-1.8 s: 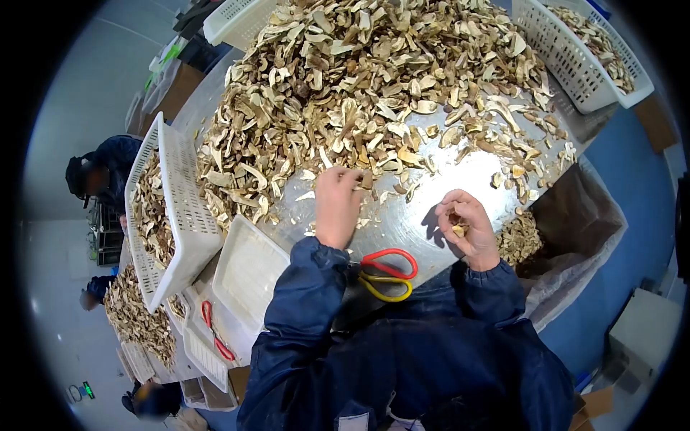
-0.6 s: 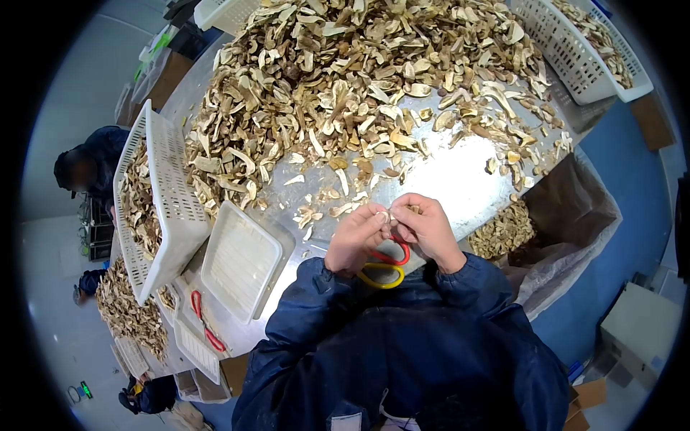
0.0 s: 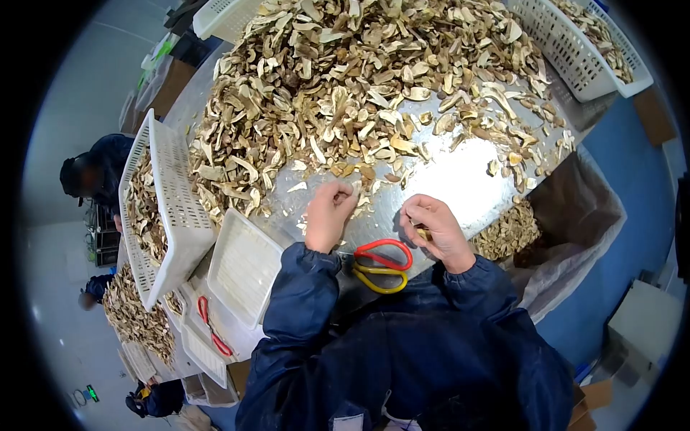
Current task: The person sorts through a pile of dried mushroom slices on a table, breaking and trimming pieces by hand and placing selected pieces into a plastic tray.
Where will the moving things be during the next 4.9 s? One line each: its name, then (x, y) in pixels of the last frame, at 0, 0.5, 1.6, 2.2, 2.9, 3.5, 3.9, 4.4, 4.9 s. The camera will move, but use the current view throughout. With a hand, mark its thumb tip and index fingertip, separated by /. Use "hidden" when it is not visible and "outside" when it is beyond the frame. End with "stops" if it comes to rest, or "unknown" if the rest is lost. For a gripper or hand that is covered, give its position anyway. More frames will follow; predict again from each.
handful of dried mushroom pieces: (424, 233) hidden (434, 221) (437, 223) (436, 223) (351, 239) (324, 290) (339, 221) (346, 222)
left hand: (354, 201)/(348, 196) (371, 221)/(370, 215) (367, 178)/(364, 171) (353, 181)/(350, 169) (368, 182)/(362, 175) (340, 222)/(360, 215) (323, 261)/(325, 262) (329, 199)/(336, 190) (333, 199)/(346, 181)
right hand: (411, 207)/(406, 211) (397, 211)/(398, 208) (431, 197)/(425, 204) (435, 199)/(429, 205) (435, 197)/(430, 204) (359, 213)/(347, 222) (301, 234)/(298, 228) (454, 187)/(458, 186) (380, 165)/(389, 156)

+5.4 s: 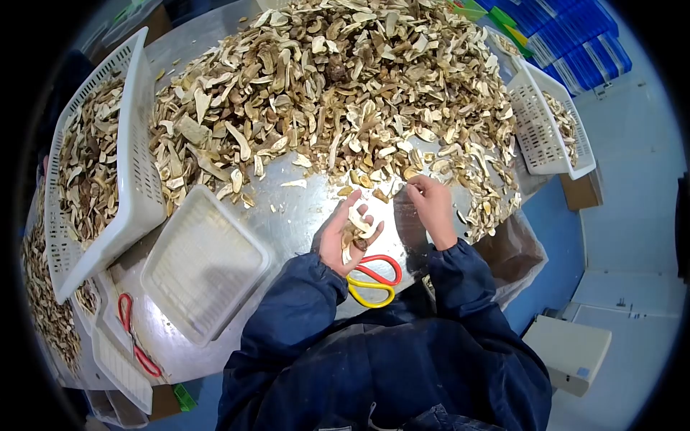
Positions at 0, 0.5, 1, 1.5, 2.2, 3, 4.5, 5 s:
handful of dried mushroom pieces: (355, 230) (353, 238) (357, 243) (346, 240) (349, 233) (348, 227) (350, 234) (334, 235)
white and brown mushroom slice: hidden (389, 192) (370, 218) hidden hidden hidden hidden hidden
left hand: (347, 206)/(359, 194) (353, 210)/(359, 203) (360, 214)/(359, 209) (338, 206)/(344, 206) (343, 208)/(349, 198) (338, 204)/(346, 192) (339, 208)/(347, 196) (319, 210)/(328, 196)
right hand: (408, 187)/(409, 187) (395, 190)/(393, 188) (377, 215)/(377, 218) (380, 196)/(385, 190) (397, 180)/(395, 182) (383, 168)/(387, 167) (371, 183)/(375, 175) (365, 187)/(368, 183)

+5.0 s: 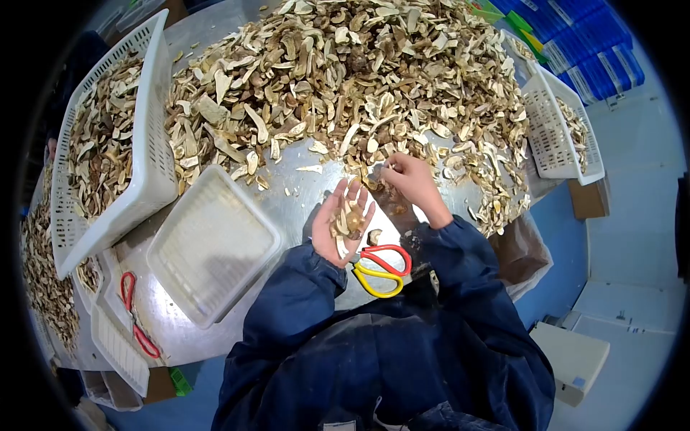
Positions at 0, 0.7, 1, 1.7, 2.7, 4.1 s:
handful of dried mushroom pieces: (348, 221) (352, 220) (351, 220) (355, 223) (189, 252) (189, 252)
left hand: (334, 196)/(344, 182) (336, 197)/(345, 186) (335, 197)/(344, 185) (338, 198)/(351, 186) (219, 224)/(212, 201) (353, 195)/(362, 201)
right hand: (381, 175)/(383, 172) (390, 165)/(391, 170) (373, 167)/(383, 164) (383, 163)/(382, 164) (369, 160)/(368, 154) (354, 153)/(355, 147)

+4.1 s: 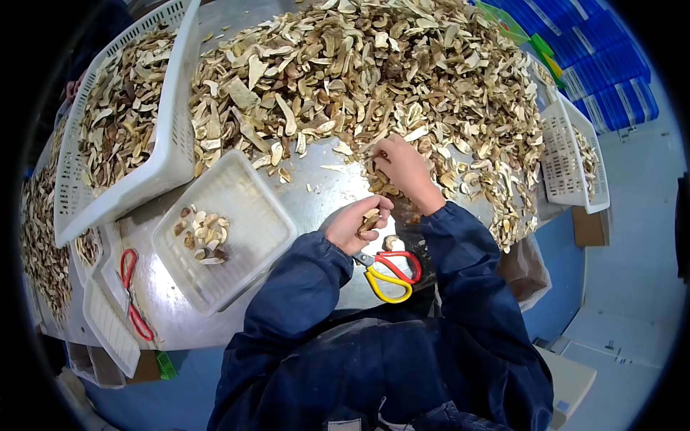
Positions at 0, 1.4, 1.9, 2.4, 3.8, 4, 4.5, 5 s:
small handful of dried mushroom pieces: (369, 222) (369, 219) (369, 206) (388, 224) hidden hidden (365, 226) (371, 221)
left hand: (377, 199)/(385, 206) (376, 198)/(386, 197) (383, 201)/(385, 195) (403, 229)/(401, 229) (393, 225)/(395, 216) (394, 227)/(396, 220) (377, 207)/(386, 198) (376, 201)/(387, 194)
right hand: (381, 158)/(382, 152) (385, 158)/(391, 152) (394, 193)/(392, 200) (418, 220)/(418, 227) (404, 222)/(409, 219) (402, 223)/(407, 222) (435, 207)/(437, 208) (418, 198)/(421, 200)

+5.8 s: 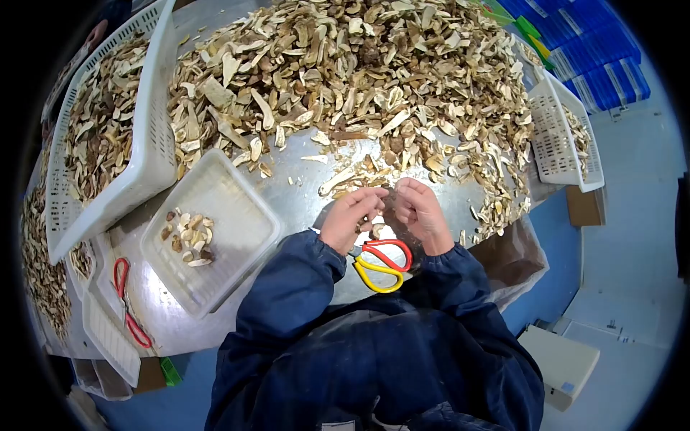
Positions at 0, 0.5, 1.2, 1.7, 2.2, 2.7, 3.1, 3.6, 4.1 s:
small handful of dried mushroom pieces: (362, 221) (360, 217) (366, 211) (365, 215) (346, 209) (363, 208) (367, 213) stops
small brown mushroom stem piece: (401, 206) (401, 206) (389, 208) (387, 216) hidden hidden hidden hidden hidden
left hand: (373, 198)/(383, 193) (371, 197)/(379, 189) (387, 211)/(385, 207) (381, 217)/(385, 211) (352, 188)/(354, 183) (379, 203)/(382, 199) (384, 218)/(390, 205) (385, 213)/(389, 205) (385, 211)/(384, 210)
right hand: (403, 187)/(402, 190) (423, 221)/(426, 217) (400, 208)/(396, 213) (405, 214)/(404, 220) (394, 215)/(395, 207) (391, 207)/(384, 207) (410, 213)/(411, 205) (405, 207)/(392, 219) (395, 212)/(391, 218)

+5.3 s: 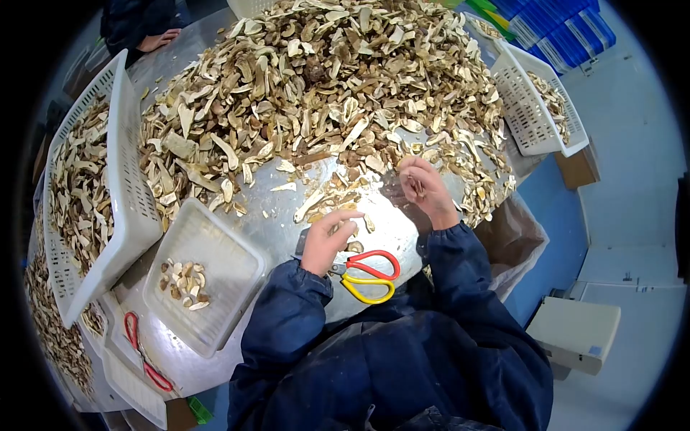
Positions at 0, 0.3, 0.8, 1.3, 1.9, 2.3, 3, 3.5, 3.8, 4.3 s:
small handful of dried mushroom pieces: hidden hidden hidden (334, 224) (350, 239) (351, 242) (319, 234) (346, 234) (340, 251) (311, 236)
long pale mushroom slice: (309, 205) (309, 205) (309, 205) (309, 205) (309, 205) (309, 205) (358, 202) (359, 225) (374, 224) hidden
left hand: (354, 226)/(361, 218) (353, 226)/(361, 219) (353, 225)/(362, 218) (351, 221)/(351, 215) (368, 239)/(362, 234) (368, 246)/(367, 242) (317, 205)/(322, 212) (365, 239)/(361, 234) (353, 232)/(355, 228) (302, 205)/(307, 198)
right hand: (406, 169)/(402, 170) (378, 167)/(383, 167) (381, 173)/(389, 173) (363, 219)/(363, 222) (367, 221)/(368, 229) (358, 204)/(359, 202) (364, 193)/(356, 190) (361, 224)/(367, 234) (372, 213)/(372, 227) (356, 179)/(359, 174)

